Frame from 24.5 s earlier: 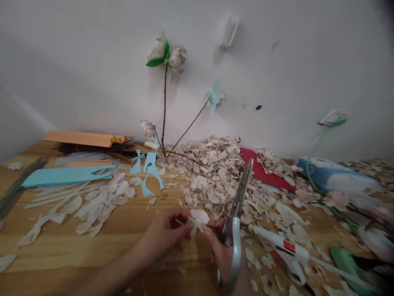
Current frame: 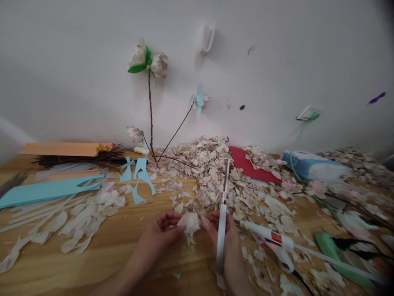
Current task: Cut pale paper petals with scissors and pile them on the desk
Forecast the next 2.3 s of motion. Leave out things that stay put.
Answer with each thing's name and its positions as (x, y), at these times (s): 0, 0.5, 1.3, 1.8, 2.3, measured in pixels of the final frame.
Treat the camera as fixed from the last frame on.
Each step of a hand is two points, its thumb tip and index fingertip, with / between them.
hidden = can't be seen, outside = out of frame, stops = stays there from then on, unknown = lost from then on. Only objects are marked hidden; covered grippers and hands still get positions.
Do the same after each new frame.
scissors with silver-white handles: (223, 209) (207, 212) stops
left hand: (188, 227)/(180, 219) (188, 224)/(186, 218) (185, 231)/(186, 223) (188, 232)/(187, 223) (186, 231)/(183, 219)
right hand: (202, 218)/(211, 216) (192, 232)/(202, 221) (191, 230)/(203, 222) (192, 231)/(201, 221) (195, 230)/(202, 221)

